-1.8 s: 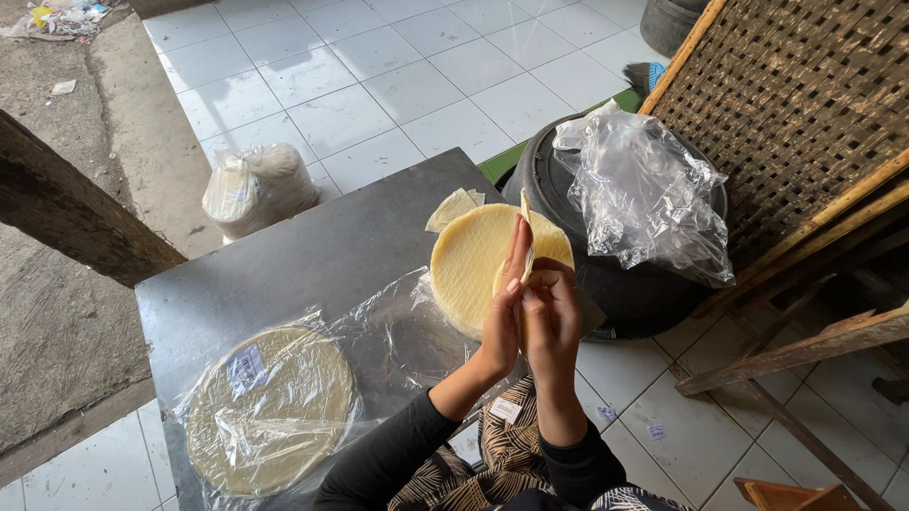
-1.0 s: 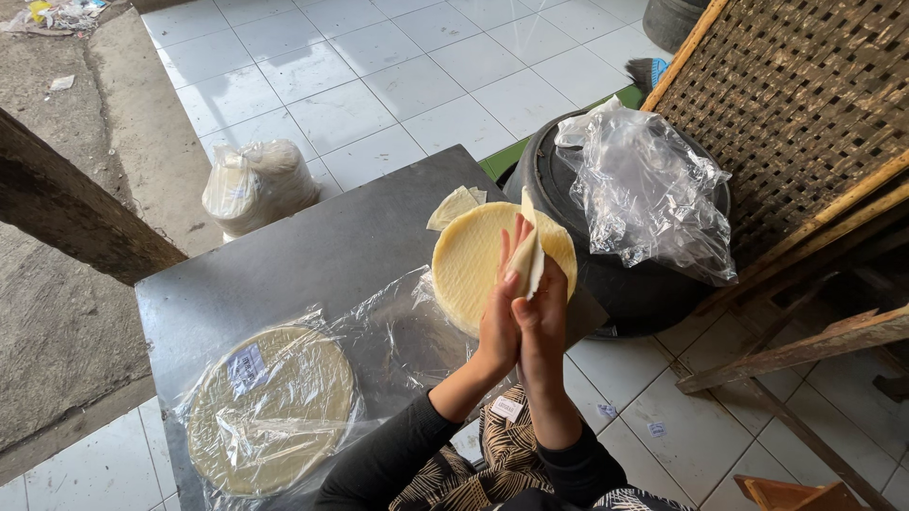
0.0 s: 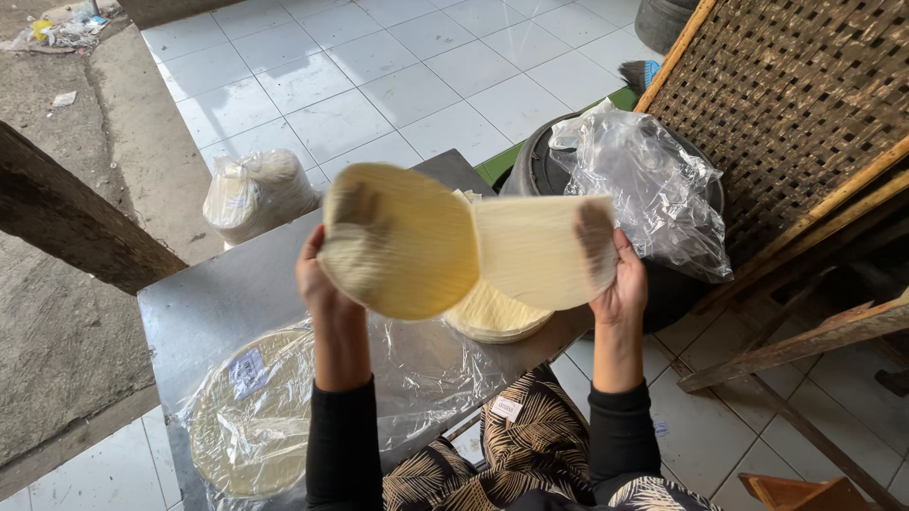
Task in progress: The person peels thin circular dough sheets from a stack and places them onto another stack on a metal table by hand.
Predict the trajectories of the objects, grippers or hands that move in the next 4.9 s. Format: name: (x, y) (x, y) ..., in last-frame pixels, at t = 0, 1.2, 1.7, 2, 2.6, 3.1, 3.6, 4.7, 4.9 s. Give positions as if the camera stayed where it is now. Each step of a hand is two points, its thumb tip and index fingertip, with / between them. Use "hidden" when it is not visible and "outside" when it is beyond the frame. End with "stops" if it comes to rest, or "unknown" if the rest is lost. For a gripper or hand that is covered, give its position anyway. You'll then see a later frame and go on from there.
bunch of thin round dough sheets: (401, 244) (333, 244) (341, 244) (359, 250) (415, 247) (478, 265) (482, 259) (475, 261) (473, 260)
thin round dough sheet: (545, 251) (492, 272) (493, 271) (492, 274) (498, 267) stops
left hand: (319, 238)/(328, 223) (284, 244)/(294, 228) (291, 240)/(302, 225) (307, 244)/(317, 231) (364, 227)/(390, 216) (464, 250)/(484, 212) (501, 272)/(515, 231) (474, 268)/(490, 232) (471, 270)/(490, 228)
right hand: (623, 234)/(607, 220) (480, 329)/(456, 300) (476, 314)/(462, 275) (482, 287)/(475, 254) (474, 278)/(469, 247) (489, 277)/(499, 238) (513, 277)/(525, 247) (496, 295)/(500, 287) (506, 291)/(500, 291)

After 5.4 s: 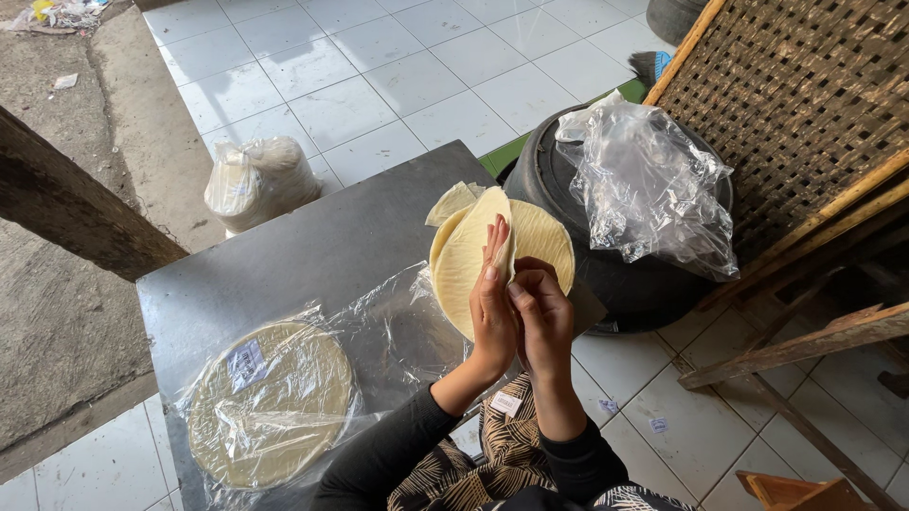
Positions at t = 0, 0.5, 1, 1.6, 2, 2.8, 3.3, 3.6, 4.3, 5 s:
bunch of thin round dough sheets: (481, 258) (484, 258) (488, 260) (506, 259) (515, 262) (514, 275) (522, 274) (550, 281) (504, 281) (431, 246)
thin round dough sheet: hidden hidden hidden hidden hidden hidden hidden hidden (550, 289) (538, 264)
left hand: (487, 269)/(505, 226) (493, 273)/(509, 229) (498, 270)/(519, 232) (537, 286)/(540, 230) (526, 278)/(548, 231) (550, 296)/(585, 258) (545, 296)/(586, 266) (543, 301)/(564, 238) (477, 251)/(511, 237) (370, 227)/(395, 207)
right hand: (517, 287)/(511, 289) (526, 283)/(520, 279) (524, 286)/(523, 284) (525, 286)/(528, 280) (534, 286)/(533, 277) (578, 298)/(552, 262) (584, 290)/(563, 265) (600, 295)/(575, 266) (599, 283)/(573, 252) (601, 252)/(568, 230)

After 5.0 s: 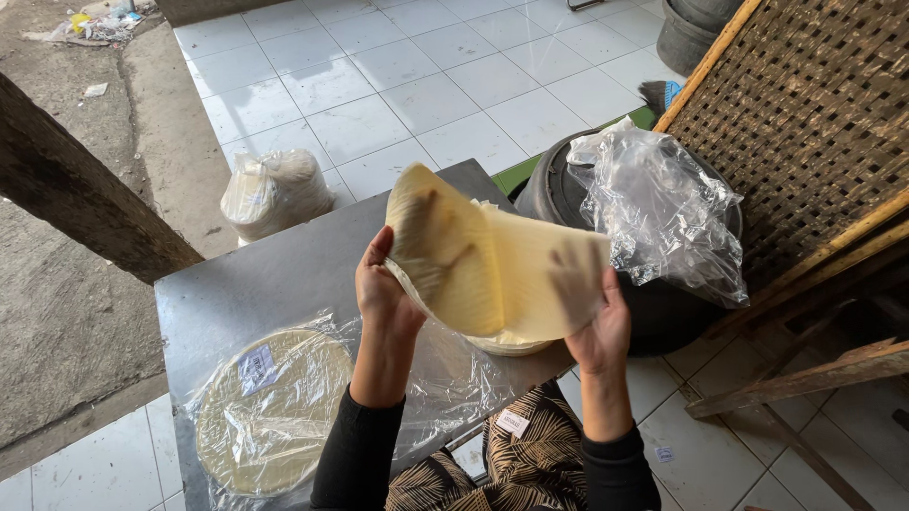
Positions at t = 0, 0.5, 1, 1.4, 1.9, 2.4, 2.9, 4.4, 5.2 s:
bunch of thin round dough sheets: (446, 255) (442, 264) (446, 262) (405, 249) (331, 252) (321, 253) (332, 247) (447, 251) (492, 262)
thin round dough sheet: (550, 278) (559, 305) (532, 324) (546, 313) (529, 265) (485, 154) (498, 276) (524, 286) (524, 286)
left hand: (388, 235)/(413, 217) (370, 235)/(397, 228) (373, 234)/(403, 226) (332, 236)/(344, 223) (251, 258)/(261, 225) (242, 258)/(252, 229) (255, 250)/(264, 228) (388, 220)/(417, 205) (448, 236)/(476, 204)
right hand: (612, 269)/(581, 246) (601, 310)/(539, 284) (586, 294)/(546, 282) (625, 287)/(579, 279) (609, 212)/(571, 211) (543, 181)/(509, 164) (517, 324)/(487, 293) (537, 256)/(531, 221) (495, 301)/(498, 297)

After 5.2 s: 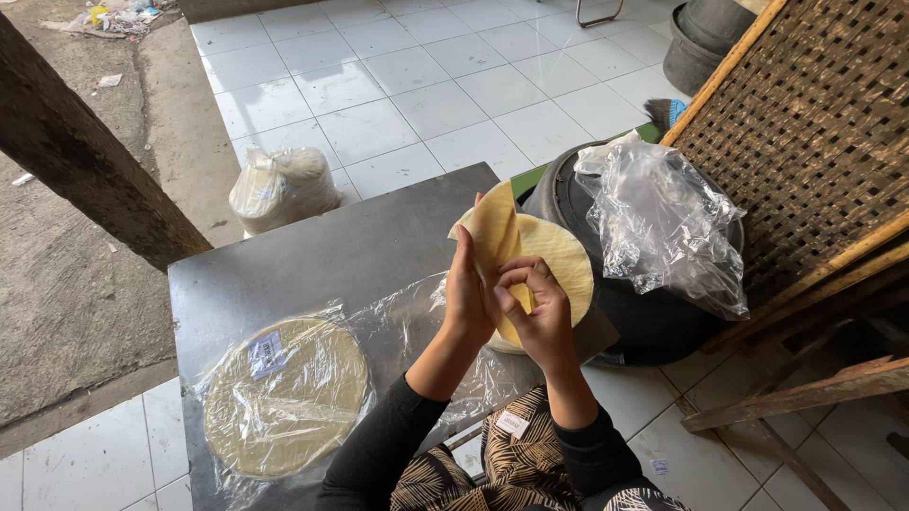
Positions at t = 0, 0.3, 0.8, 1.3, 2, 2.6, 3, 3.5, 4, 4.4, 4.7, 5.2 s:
bunch of thin round dough sheets: (496, 253) (495, 253) (495, 251) (494, 246) (526, 249) (533, 259) (556, 255) (477, 252) (368, 243) (326, 242) (344, 238) (347, 234)
thin round dough sheet: hidden hidden hidden hidden hidden hidden (584, 263) (564, 263) (562, 254) (582, 139) (519, 267) (519, 270)
left hand: (455, 226)/(482, 198) (452, 228)/(488, 209) (452, 234)/(496, 222) (461, 229)/(506, 222) (535, 259)/(528, 221) (517, 259)/(537, 252) (555, 283)/(562, 257) (427, 223)/(457, 213) (291, 230)/(310, 207) (241, 236)/(261, 199) (264, 230)/(289, 199) (276, 225)/(300, 197)
right hand: (497, 290)/(500, 288) (489, 304)/(496, 289) (489, 310)/(503, 289) (519, 291)/(513, 290) (541, 273)/(532, 260) (550, 285)/(555, 270) (590, 295)/(568, 263) (622, 270)/(597, 249) (639, 241)/(618, 212) (608, 119)/(572, 126) (507, 317)/(480, 296) (520, 334)/(490, 303)

